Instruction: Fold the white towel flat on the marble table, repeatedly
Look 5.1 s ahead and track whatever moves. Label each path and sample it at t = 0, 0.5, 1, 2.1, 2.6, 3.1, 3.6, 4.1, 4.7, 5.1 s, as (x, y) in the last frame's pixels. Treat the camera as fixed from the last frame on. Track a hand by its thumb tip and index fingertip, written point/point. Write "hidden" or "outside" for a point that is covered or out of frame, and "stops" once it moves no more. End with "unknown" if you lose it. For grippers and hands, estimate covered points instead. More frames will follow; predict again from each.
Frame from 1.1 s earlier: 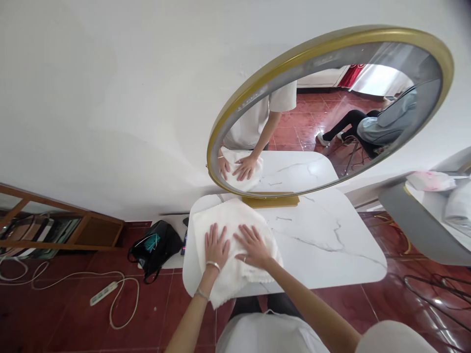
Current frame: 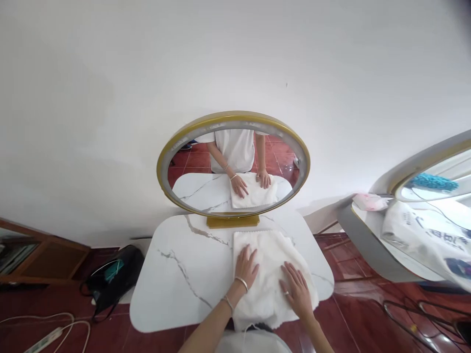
white towel: (271, 275) (269, 276) (271, 285) (225, 231) (201, 178) (195, 182) (235, 151) (187, 187) (222, 221) (198, 182)
left hand: (254, 265)/(254, 250) (245, 240)/(246, 235) (248, 249)/(250, 256) (160, 210)/(159, 213) (167, 173)/(163, 162) (159, 181)/(167, 176) (247, 117)/(247, 119) (161, 182)/(169, 179) (200, 222)/(202, 220) (170, 183)/(161, 172)
right hand: (280, 282)/(280, 266) (282, 270)/(282, 263) (260, 256)/(258, 254) (273, 199)/(270, 197) (190, 174)/(172, 161) (181, 175)/(162, 164) (249, 130)/(258, 118) (168, 176)/(158, 173) (221, 214)/(219, 213) unknown

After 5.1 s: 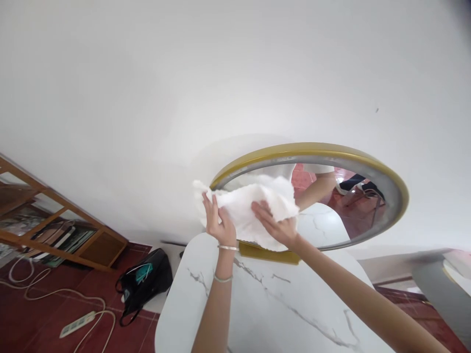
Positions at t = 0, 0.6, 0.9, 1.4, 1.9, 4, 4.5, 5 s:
white towel: (249, 211) (255, 210) (266, 250) (262, 217) (335, 180) (310, 245) (297, 194) (280, 260)
left hand: (219, 208)/(213, 195) (237, 209)/(240, 209) (247, 248)/(247, 252) (247, 219)/(248, 220) (357, 143)/(343, 145) (291, 245)/(292, 238) (276, 189)/(276, 184) (265, 262)/(266, 253)

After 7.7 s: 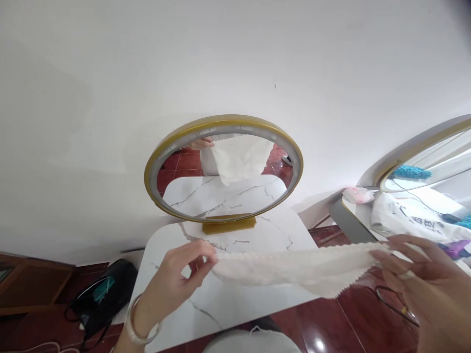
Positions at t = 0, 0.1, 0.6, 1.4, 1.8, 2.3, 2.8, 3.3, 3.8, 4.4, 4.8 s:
white towel: (294, 269) (296, 269) (273, 259) (274, 247) (282, 242) (294, 265) (282, 240) (288, 247) (290, 260) (283, 256) (272, 277)
left hand: (212, 261)/(215, 266) (227, 239)/(235, 243) (254, 242)/(253, 231) (258, 219)/(253, 218) (269, 213)/(265, 215) (284, 247)/(282, 233) (270, 220)/(274, 213) (308, 269)/(298, 244) (282, 258)/(279, 242) (267, 241)/(265, 229) (255, 266)/(250, 252)
right hand: (372, 254)/(389, 244) (354, 230)/(368, 225) (274, 243)/(270, 232) (266, 225)/(263, 215) (276, 214)/(276, 206) (294, 249)/(292, 233) (285, 225)/(282, 214) (300, 242)/(298, 228) (303, 269)/(304, 250) (284, 239)/(281, 225) (273, 313)/(267, 281)

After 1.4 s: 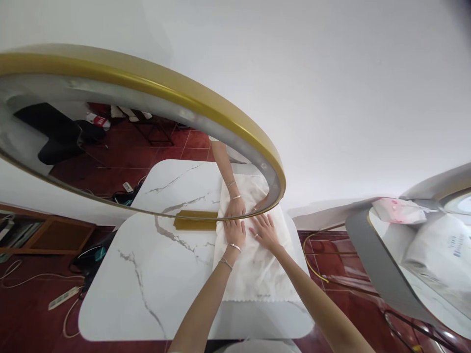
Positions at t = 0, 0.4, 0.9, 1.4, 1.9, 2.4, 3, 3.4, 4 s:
white towel: (254, 257) (266, 252) (269, 287) (266, 250) (269, 263) (266, 280) (259, 272) (238, 294) (227, 276)
left hand: (242, 221)/(238, 218) (258, 215)/(254, 215) (265, 261)/(266, 244) (257, 224)/(265, 216) (286, 296)/(282, 263) (257, 275)/(257, 256) (246, 249)/(246, 235) (223, 276)/(222, 259) (208, 235)/(213, 227)
right hand: (251, 229)/(250, 216) (266, 218)/(270, 207) (276, 266)/(279, 247) (274, 233)/(275, 219) (286, 259)/(288, 242) (281, 294)/(286, 273) (267, 250)/(267, 234) (229, 335)/(230, 298) (240, 248)/(243, 243)

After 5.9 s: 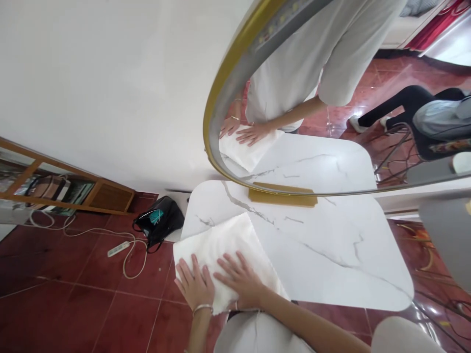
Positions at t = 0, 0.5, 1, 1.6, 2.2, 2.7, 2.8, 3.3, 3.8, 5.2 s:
white towel: (228, 260) (242, 223) (242, 271) (282, 243) (314, 267) (334, 247) (341, 245) (354, 265) (388, 286) (439, 288)
left hand: (203, 266)/(191, 256) (229, 206)/(222, 195) (223, 260)/(215, 247) (265, 224)/(257, 212) (297, 267)/(297, 247) (316, 227)/(312, 212) (321, 224)/(314, 209) (317, 216)/(304, 208) (344, 234)/(353, 237) (421, 255)/(370, 243)
right hand: (224, 310)/(213, 275) (240, 230)/(235, 212) (240, 288)/(230, 269) (279, 244)/(272, 225) (314, 305)/(308, 273) (327, 250)/(325, 230) (334, 242)/(331, 223) (352, 269)/(352, 248) (381, 245)/(374, 230) outside

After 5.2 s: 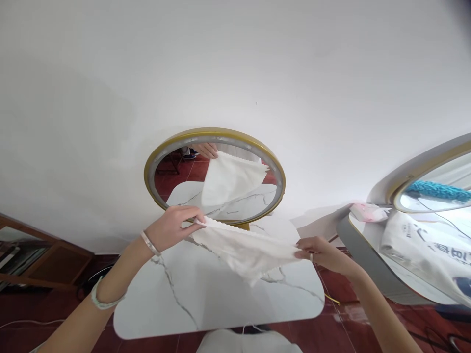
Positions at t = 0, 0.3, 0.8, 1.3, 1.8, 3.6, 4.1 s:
white towel: (249, 250) (251, 243) (249, 225) (236, 169) (234, 171) (182, 161) (219, 224)
left hand: (207, 223)/(201, 225) (201, 224)/(196, 228) (194, 191)/(188, 193) (241, 144)/(232, 133) (239, 141)/(240, 133) unknown
right hand: (294, 253)/(304, 263) (304, 239)/(305, 245) (303, 193)/(307, 197) (264, 161)/(267, 148) (259, 155)/(254, 148) (183, 163)/(169, 162) unknown

